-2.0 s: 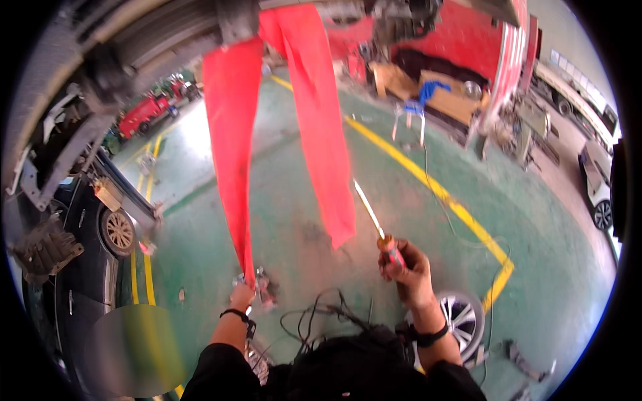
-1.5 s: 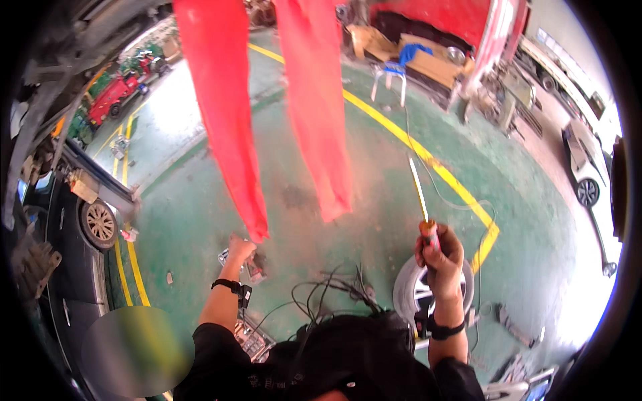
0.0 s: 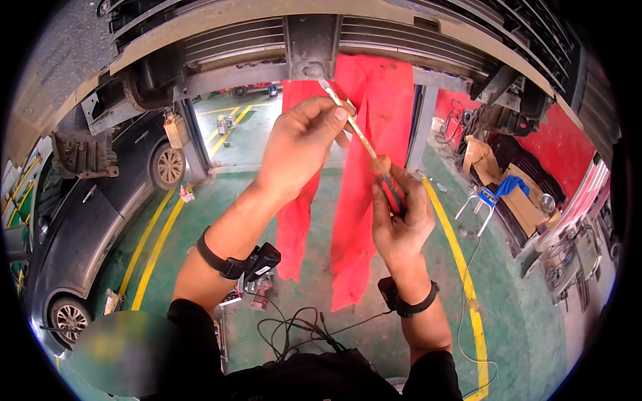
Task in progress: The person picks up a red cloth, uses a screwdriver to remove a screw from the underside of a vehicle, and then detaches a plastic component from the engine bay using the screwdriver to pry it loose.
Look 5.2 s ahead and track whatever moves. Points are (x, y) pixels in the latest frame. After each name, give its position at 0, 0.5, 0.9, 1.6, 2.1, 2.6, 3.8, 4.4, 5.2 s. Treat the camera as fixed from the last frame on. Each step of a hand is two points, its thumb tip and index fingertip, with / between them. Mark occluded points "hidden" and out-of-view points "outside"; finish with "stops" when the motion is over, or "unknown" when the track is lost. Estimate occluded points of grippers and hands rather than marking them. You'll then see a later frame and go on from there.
flathead screwdriver with red and amber handle: (377, 160) (364, 161) (365, 160) (357, 150) (351, 156) (342, 158) (429, 153) (430, 149) (439, 150)
left hand: (343, 112)/(351, 118) (338, 113)/(349, 118) (339, 108)/(350, 114) (339, 108)/(351, 122) (338, 106)/(349, 122) (305, 81)/(318, 97) (272, 259)/(273, 265) (261, 266)/(260, 271) (263, 264)/(262, 269)
right hand: (379, 189)/(394, 174) (358, 191)/(367, 165) (361, 185)/(365, 164) (356, 172)/(359, 148) (349, 175)/(342, 161) (338, 187)/(336, 163) (426, 163)/(413, 150) (428, 162)/(418, 148) (429, 164)/(431, 150)

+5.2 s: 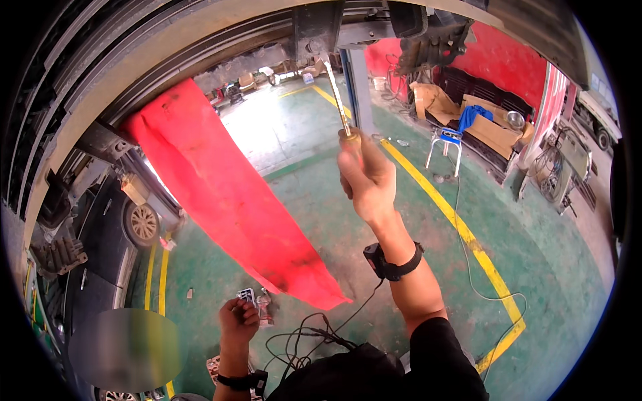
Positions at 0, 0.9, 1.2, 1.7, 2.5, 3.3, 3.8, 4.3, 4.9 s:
left hand: (238, 299)/(238, 304) (235, 313)/(236, 317) (251, 319)/(254, 322) (251, 321)/(253, 326) (284, 238)/(293, 243) (337, 95)/(342, 119) (340, 94)/(344, 117) (338, 95)/(347, 119) (335, 91)/(341, 117)
right hand: (339, 154)/(339, 136) (341, 152)/(340, 131) (351, 156)/(342, 140) (350, 152)/(342, 136) (346, 156)/(335, 142) (368, 156)/(349, 134) (369, 153)/(349, 131) (369, 155)/(347, 138) (353, 153)/(338, 134)

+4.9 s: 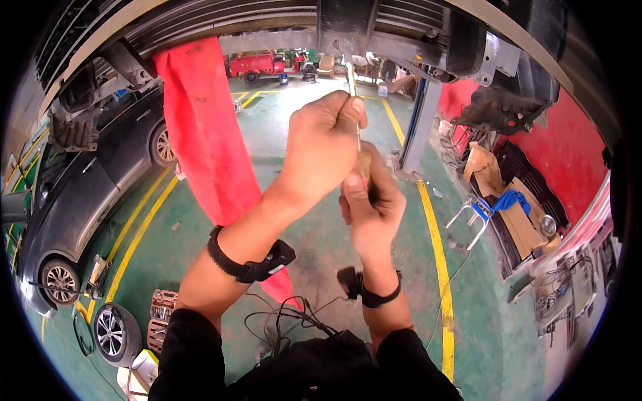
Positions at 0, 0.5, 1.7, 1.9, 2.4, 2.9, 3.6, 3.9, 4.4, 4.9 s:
flathead screwdriver with red and amber handle: (359, 142) (360, 136) (377, 147) (395, 141) (365, 196) (318, 225) (335, 281) (356, 322) (432, 357) (474, 374)
long red cloth: (216, 155) (216, 155) (216, 155) (216, 155) (216, 155) (250, 180) (271, 194) (276, 257) (374, 355) (536, 322)
left hand: (359, 99)/(356, 128) (359, 99)/(355, 121) (372, 94)/(378, 127) (379, 90)/(390, 124) (211, 117)/(180, 122) (265, 267)/(264, 272) (270, 291)/(272, 285) (325, 309)/(343, 302) (400, 363)/(408, 357) (553, 307)/(553, 311)
right hand: (348, 171)/(348, 146) (348, 162)/(356, 134) (367, 176)/(380, 146) (389, 175)/(398, 144) (360, 215)/(359, 211) (292, 230)/(291, 228) (327, 286)/(327, 291) (348, 324)/(346, 331) (420, 354)/(416, 358) (473, 367)/(482, 364)

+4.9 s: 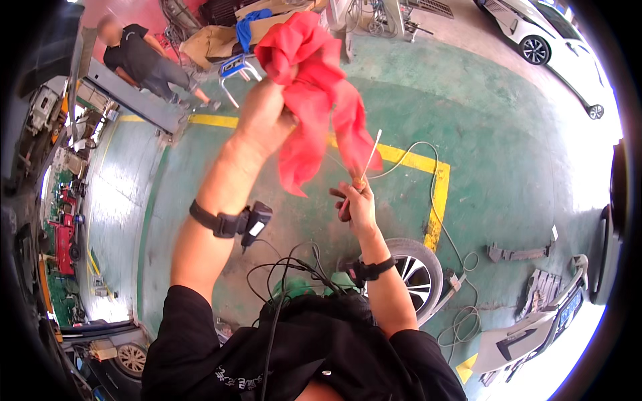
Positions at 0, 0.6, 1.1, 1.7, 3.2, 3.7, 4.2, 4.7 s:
flathead screwdriver with red and amber handle: (360, 180) (397, 107) (405, 71) (418, 69) (363, 3) outside outside outside
long red cloth: (311, 90) (368, 125) (387, 95) (415, 21) (349, 11) outside outside outside
left hand: (288, 65)/(305, 61) (357, 111)/(365, 113) (378, 81)/(382, 83) (414, 12)/(418, 12) (350, 14)/(349, 16) outside outside outside
right hand: (343, 184)/(353, 163) (397, 107)/(379, 104) (394, 80)/(387, 81) (409, 57)/(412, 55) (351, 7)/(351, 5) outside outside outside

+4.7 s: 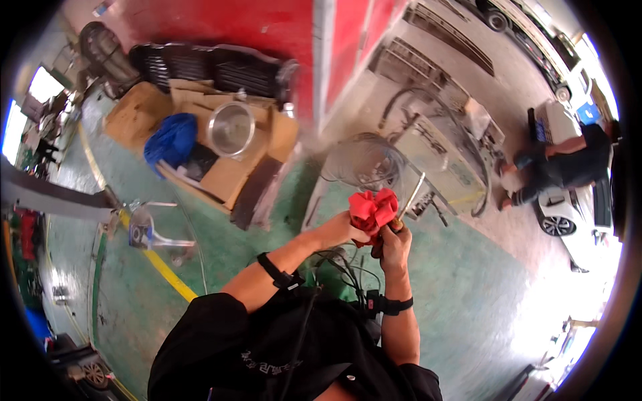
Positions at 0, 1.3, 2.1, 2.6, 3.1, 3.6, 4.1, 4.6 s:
flathead screwdriver with red and amber handle: (398, 219) (483, 162) (479, 189) (464, 302) outside outside outside outside
long red cloth: (373, 212) (279, 58) (288, 55) hidden hidden hidden hidden hidden
left hand: (371, 227)/(371, 223) (285, 63)/(273, 59) (288, 68)/(284, 68) (394, 183)/(390, 187) (409, 244)/(405, 242) (406, 361)/(407, 356) outside outside
right hand: (380, 221)/(378, 220) (475, 154)/(474, 155) (478, 181)/(477, 181) (457, 299)/(461, 301) outside outside outside outside

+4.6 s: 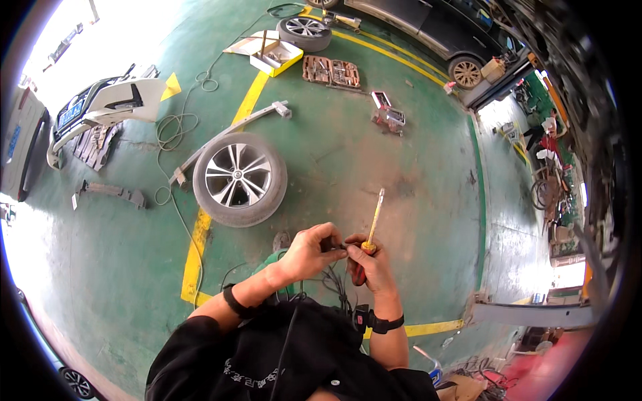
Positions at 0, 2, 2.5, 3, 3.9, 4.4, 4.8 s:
flathead screwdriver with red and amber handle: (369, 243) (418, 52) (475, 34) (484, 26) (517, 57) stops
left hand: (345, 253)/(337, 244) (320, 61)/(317, 61) (425, 23)/(428, 27) (491, 5)/(497, 12) (526, 52)/(529, 59) (532, 55)/(532, 63) (527, 50)/(525, 58)
right hand: (351, 247)/(349, 242) (419, 49)/(423, 52) (467, 29)/(476, 38) (475, 23)/(484, 31) (506, 49)/(518, 64) (511, 51)/(515, 60) (509, 53)/(511, 59)

